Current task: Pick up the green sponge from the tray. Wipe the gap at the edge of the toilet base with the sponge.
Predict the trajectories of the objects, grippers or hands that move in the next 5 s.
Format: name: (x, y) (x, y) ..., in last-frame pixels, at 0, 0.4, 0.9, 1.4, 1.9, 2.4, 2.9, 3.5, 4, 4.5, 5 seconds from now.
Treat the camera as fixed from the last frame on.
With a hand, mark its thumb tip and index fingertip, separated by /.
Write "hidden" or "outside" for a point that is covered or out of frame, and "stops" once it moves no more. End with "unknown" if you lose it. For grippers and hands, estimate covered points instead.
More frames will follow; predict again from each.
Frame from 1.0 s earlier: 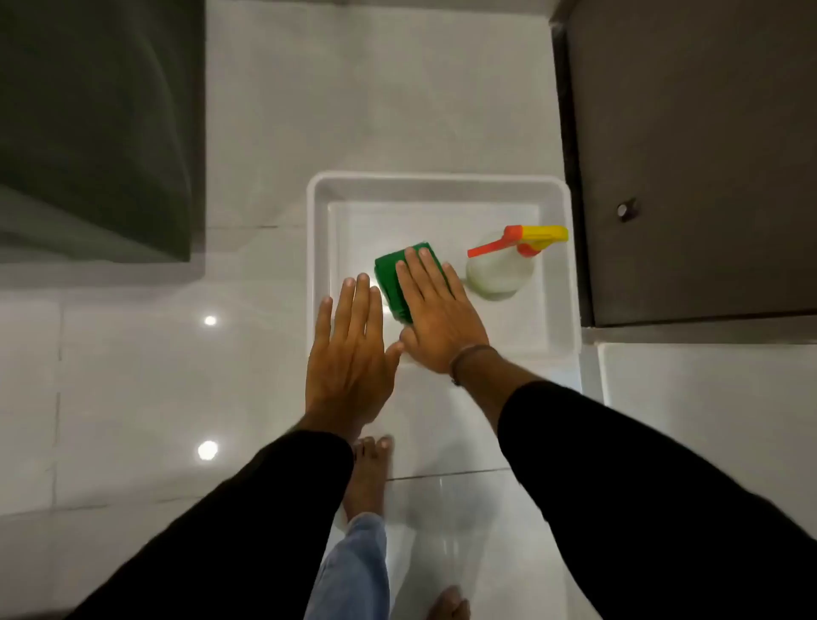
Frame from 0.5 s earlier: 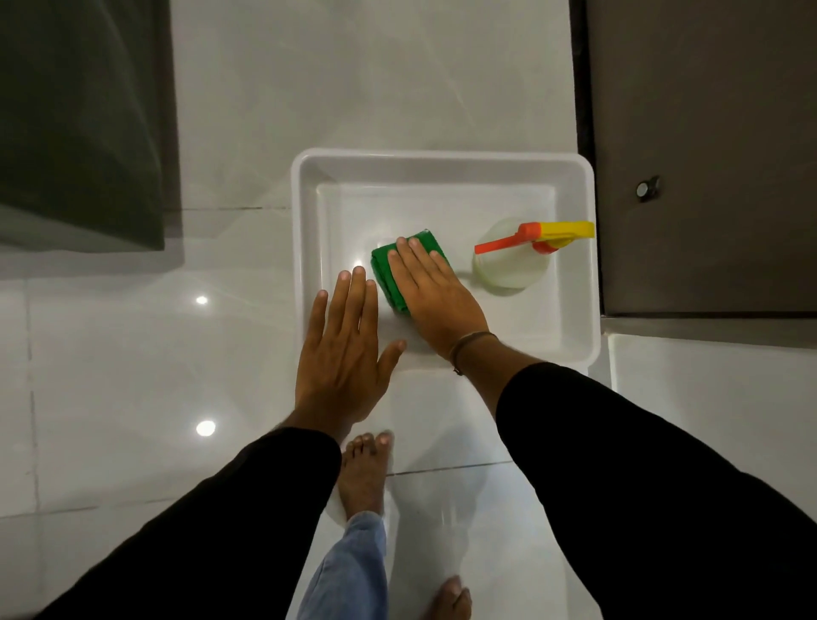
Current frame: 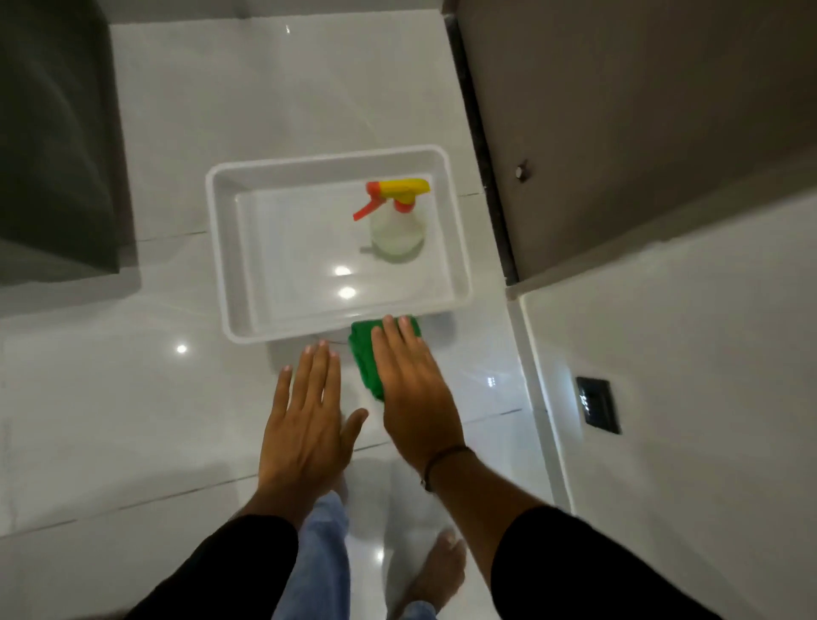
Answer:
green sponge cloth: (384, 355) (465, 445) (490, 366) (498, 357) (506, 367) (527, 459) (530, 472) (516, 407) (502, 350) (523, 443) (511, 386)
left hand: (361, 401)/(326, 355) (434, 448)/(413, 405) (454, 384)/(442, 354) (449, 385)/(442, 355) stops
right hand: (392, 377)/(387, 329) (469, 469)/(465, 426) (493, 381)/(491, 355) (480, 361)/(493, 339) (496, 379)/(503, 352) (513, 465)/(525, 441) (511, 470)/(523, 447) (505, 421)/(513, 395) (489, 356)/(496, 332) (508, 451)/(517, 425) (502, 391)/(510, 367)

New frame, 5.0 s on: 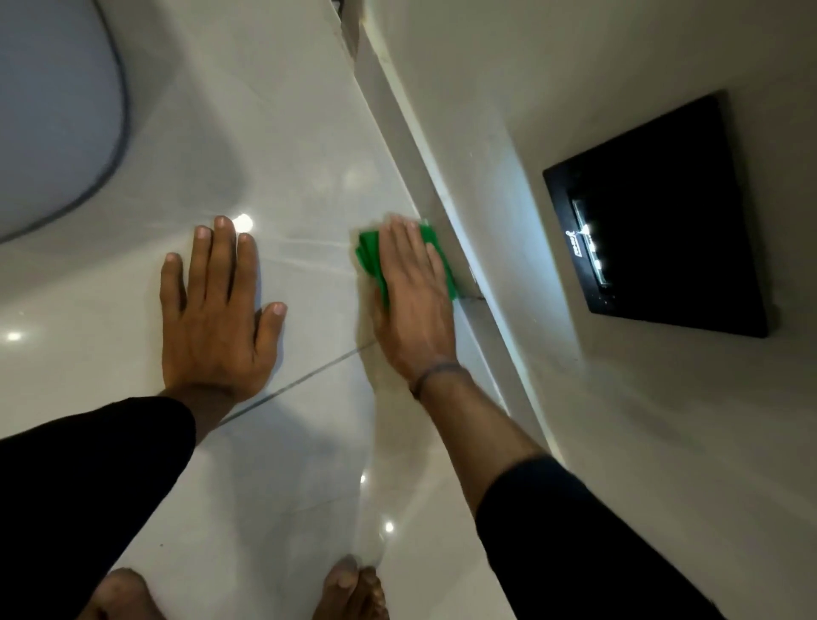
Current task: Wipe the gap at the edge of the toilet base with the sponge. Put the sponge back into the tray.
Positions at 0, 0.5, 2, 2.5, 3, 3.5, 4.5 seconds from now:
green sponge cloth: (407, 266) (425, 310) (459, 381) (434, 327) (489, 440) outside hidden
left hand: (268, 302)/(230, 237) (266, 303)/(230, 238) (269, 302)/(233, 238) (269, 302)/(233, 237) (268, 315)/(226, 253) unknown
right hand: (392, 282)/(396, 225) (391, 311)/(401, 259) (440, 403)/(442, 343) (425, 357)/(430, 306) (480, 462)/(482, 407) outside/(124, 499) unknown

